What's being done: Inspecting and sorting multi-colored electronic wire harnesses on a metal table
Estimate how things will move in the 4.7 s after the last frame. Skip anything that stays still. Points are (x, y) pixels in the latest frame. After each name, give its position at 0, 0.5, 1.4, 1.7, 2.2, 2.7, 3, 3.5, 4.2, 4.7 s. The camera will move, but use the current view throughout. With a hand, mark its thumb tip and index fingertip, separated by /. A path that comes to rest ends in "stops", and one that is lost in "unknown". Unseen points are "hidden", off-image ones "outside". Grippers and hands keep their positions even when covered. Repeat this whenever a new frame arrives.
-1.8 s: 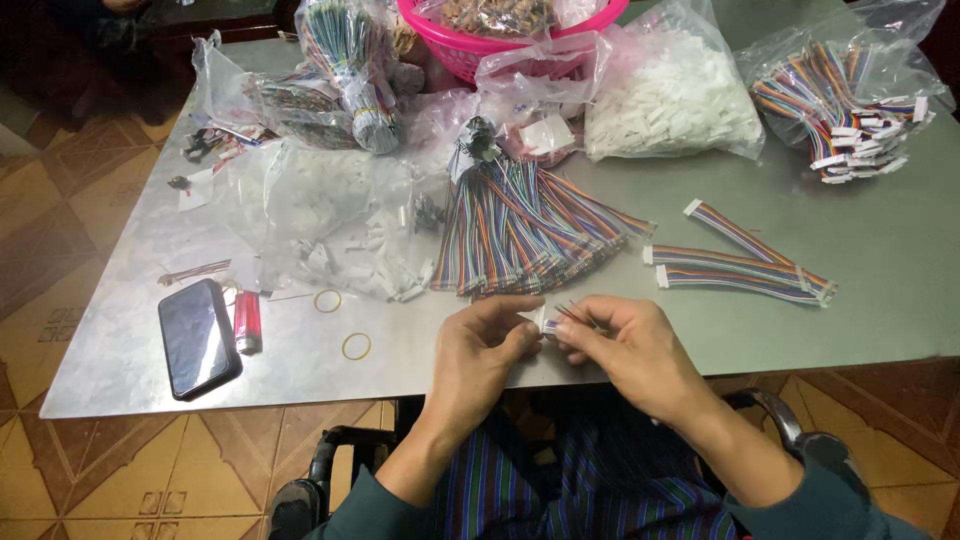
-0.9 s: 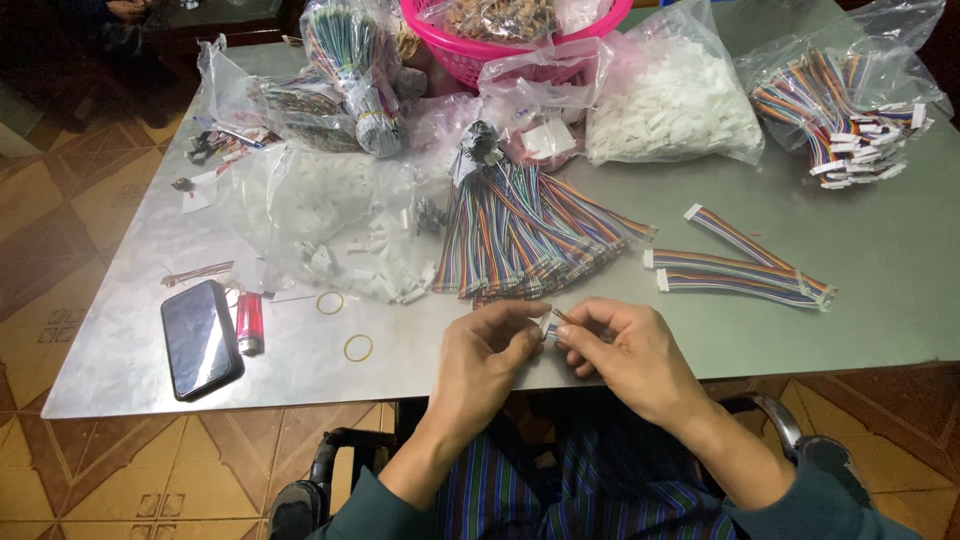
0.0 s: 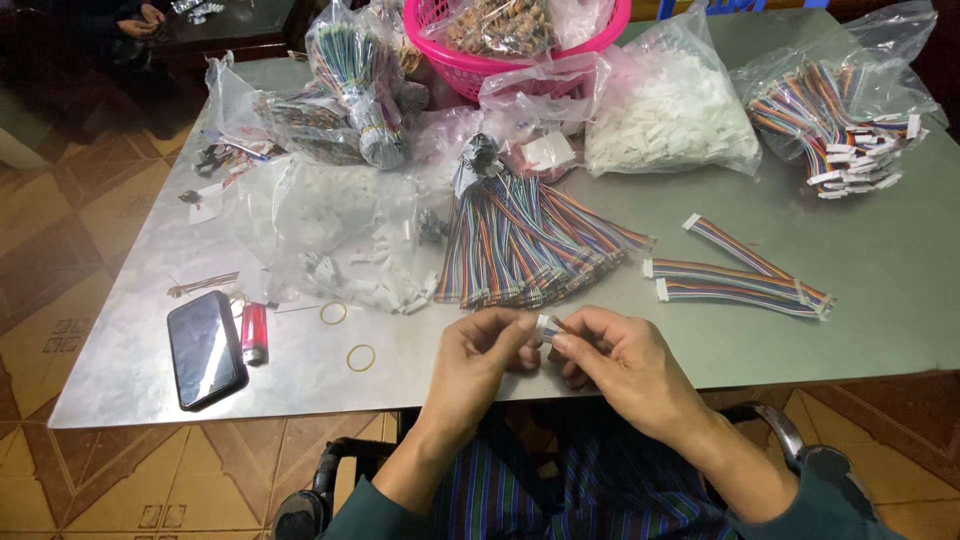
rainbow ribbon wire harness: (555, 332) (553, 333) (554, 336) (592, 394) (585, 403) (597, 400) (590, 399) (584, 394) (577, 383) (547, 320)
left hand: (530, 322)/(537, 323) (542, 327)/(547, 351) (534, 322)/(535, 351) (538, 324)/(529, 359) (532, 325)/(525, 354) (534, 326)/(527, 358) (533, 327)/(528, 357) (535, 330)/(526, 357) (527, 327)/(539, 343) (575, 388)/(570, 414)
right hand: (556, 341)/(551, 351) (549, 344)/(540, 348) (546, 348)/(553, 366) (547, 348)/(544, 359) (562, 339)/(567, 355) (561, 343)/(559, 363) (555, 354)/(562, 370) (556, 354)/(557, 371) (557, 335)/(556, 340) (557, 384)/(558, 387)

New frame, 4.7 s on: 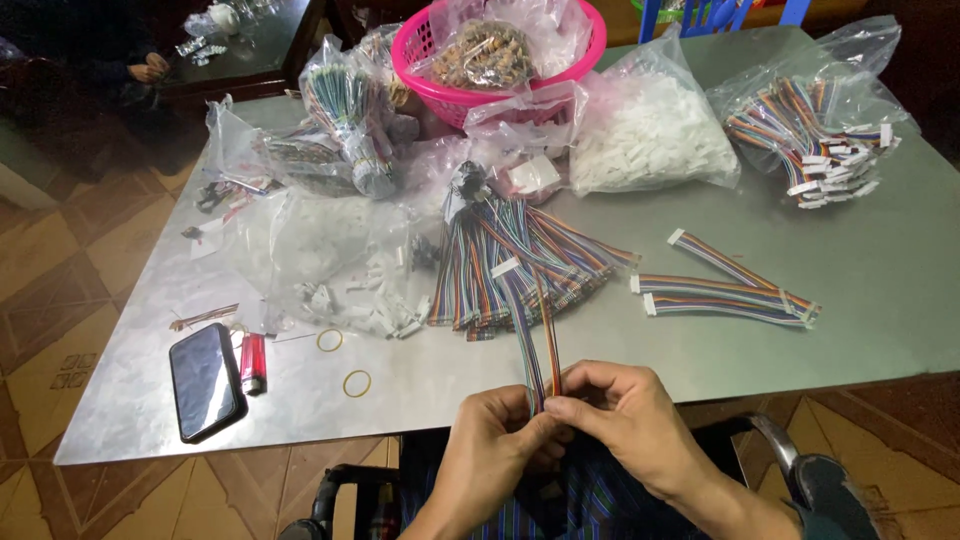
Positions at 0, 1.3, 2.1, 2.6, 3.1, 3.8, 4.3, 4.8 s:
rainbow ribbon wire harness: (535, 342) (572, 461) (600, 431) (609, 441) (615, 445) (572, 393) (566, 385) (639, 287)
left hand: (565, 408)/(562, 434) (565, 377)/(552, 383) (539, 371)/(542, 368) (536, 359)/(539, 352) (546, 368)/(547, 358) (548, 373)/(545, 358) (551, 373)/(547, 357) (540, 359)/(534, 333)
right hand: (547, 405)/(548, 408) (548, 391)/(560, 411) (568, 361)/(567, 373) (562, 377)/(565, 392) (569, 372)/(573, 392) (562, 370)/(554, 381) (560, 370)/(561, 383) (635, 304)/(627, 289)

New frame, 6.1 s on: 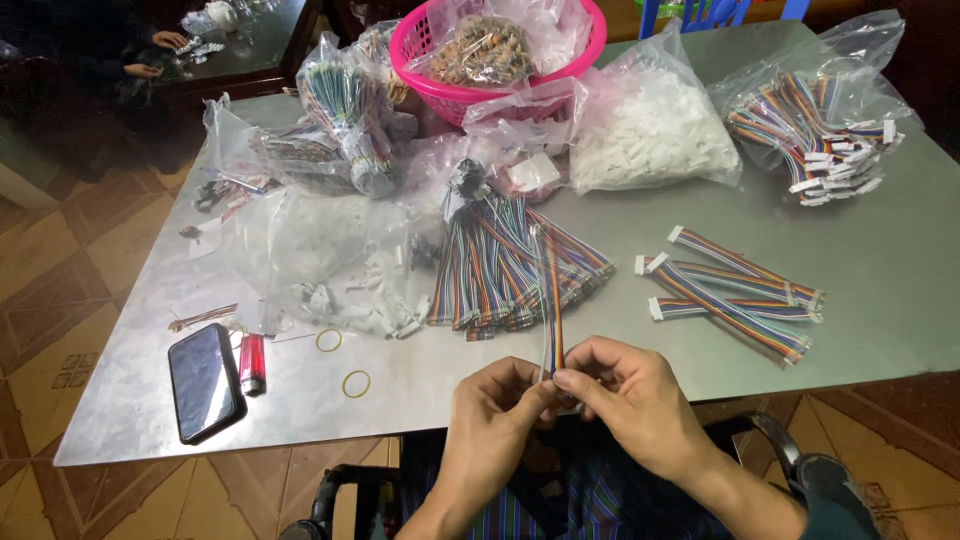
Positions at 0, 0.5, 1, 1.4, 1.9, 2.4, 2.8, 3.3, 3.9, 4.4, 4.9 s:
rainbow ribbon wire harness: (550, 307) (571, 328) (580, 331) (584, 327) (578, 330) (582, 335) (578, 333) (597, 342) (592, 347) (601, 384) (566, 439)
left hand: (559, 379)/(552, 398) (561, 391)/(555, 408) (557, 397)/(555, 421) (561, 392)/(566, 411) (560, 391)/(549, 406) (557, 389)/(570, 401) (562, 396)/(564, 414) (567, 407)/(566, 427) (565, 404)/(570, 420) (577, 451)/(579, 469) (553, 375)/(540, 389)
right hand: (556, 376)/(560, 389) (554, 385)/(554, 371) (550, 383)/(562, 395) (556, 366)/(558, 375) (548, 371)/(555, 386) (550, 370)/(560, 387) (552, 376)/(560, 393) (562, 365)/(572, 367) (556, 372)/(568, 387) (592, 336)/(591, 341) (537, 395)/(559, 416)

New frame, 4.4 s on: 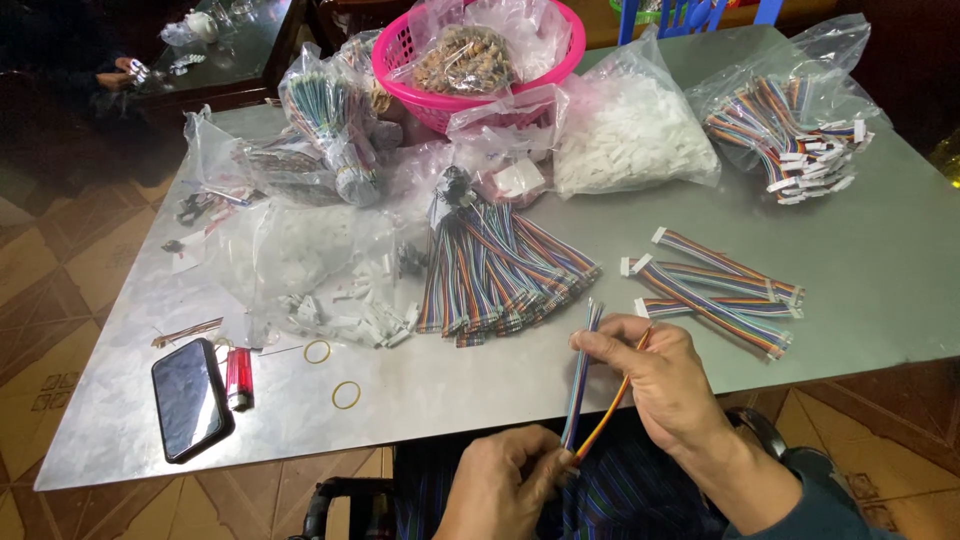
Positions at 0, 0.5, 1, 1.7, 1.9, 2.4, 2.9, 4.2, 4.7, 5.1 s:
rainbow ribbon wire harness: (590, 387) (557, 443) (566, 449) (551, 380) (569, 394) (590, 363) (557, 363) stops
left hand: (568, 455)/(571, 472) (541, 379)/(529, 394) (540, 379)/(536, 387) (520, 366)/(516, 379) (523, 371)/(512, 364) (408, 351)/(399, 351) (510, 354)/(515, 342) (524, 369)/(530, 345) stops
right hand: (579, 340)/(579, 345) (527, 400)/(549, 421) (529, 400)/(547, 420) (530, 388)/(532, 396) (538, 378)/(544, 388) (554, 363)/(559, 376) (548, 368)/(546, 382) (549, 371)/(564, 396) (547, 368)/(566, 392) (541, 377)/(546, 394)

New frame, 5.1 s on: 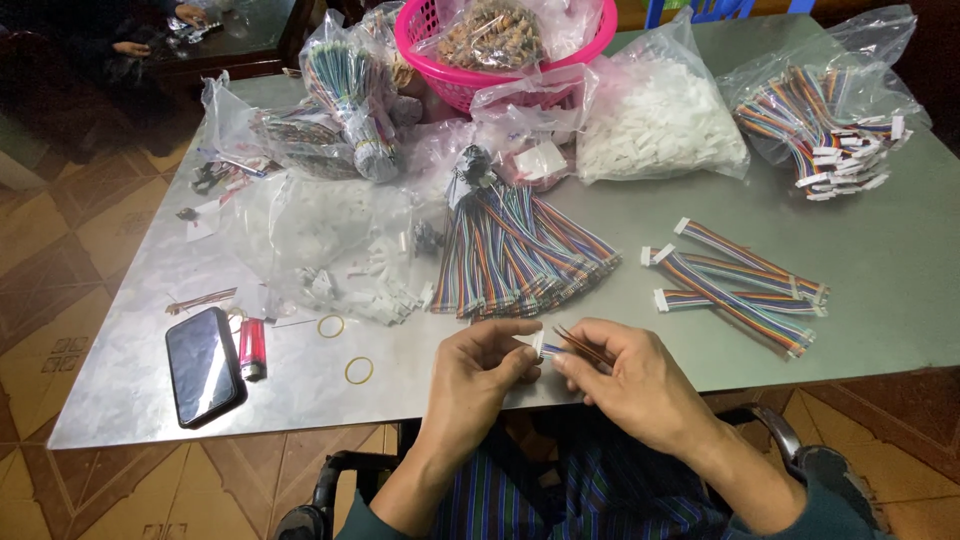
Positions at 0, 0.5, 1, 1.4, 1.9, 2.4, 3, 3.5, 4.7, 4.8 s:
rainbow ribbon wire harness: (574, 348) (570, 350) (568, 350) (566, 349) (570, 349) (579, 388) (577, 402) (586, 407) (564, 347) (564, 348)
left hand: (535, 351)/(540, 329) (541, 352)/(545, 331) (535, 344)/(539, 329) (543, 338)/(548, 359) (533, 334)/(530, 368) (541, 343)/(536, 322) (539, 345)/(539, 327) (544, 350)/(539, 335) (535, 336)/(531, 362) (531, 333)/(529, 364)
right hand: (556, 360)/(561, 377) (558, 354)/(552, 373) (553, 357)/(549, 363) (553, 354)/(559, 368) (555, 352)/(552, 356) (552, 346)/(554, 352) (551, 349)/(552, 358) (548, 354)/(554, 369) (546, 357)/(559, 381) (542, 360)/(561, 384)

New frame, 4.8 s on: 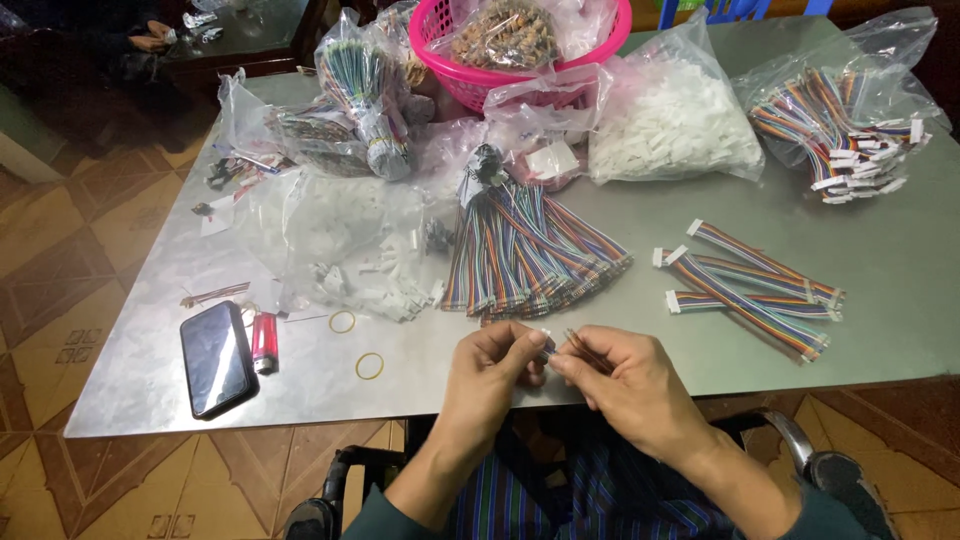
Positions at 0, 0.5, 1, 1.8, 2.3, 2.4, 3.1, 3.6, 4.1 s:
rainbow ribbon wire harness: (574, 349) (597, 394) (628, 384) (620, 347) (560, 317) (563, 318) (581, 362) (573, 434) (602, 410)
small white connector housing: (546, 337) (557, 337) (584, 307) (627, 257) (539, 224) (544, 224) (576, 281) (558, 310) (538, 341)
left hand: (542, 334)/(539, 364) (553, 337)/(558, 361) (880, 530)/(835, 505) (602, 436)/(572, 358) (571, 385)/(543, 333) (573, 387)/(544, 332) (589, 446)/(550, 357) (574, 355)/(561, 367) (565, 349)/(549, 325)
right hand: (552, 361)/(571, 385) (556, 363)/(568, 379) (581, 325)/(589, 336) (613, 275)/(602, 276) (554, 378)/(557, 384) (555, 379)/(557, 385) (594, 317)/(601, 328) (566, 374)/(571, 390) (566, 347)/(561, 355)

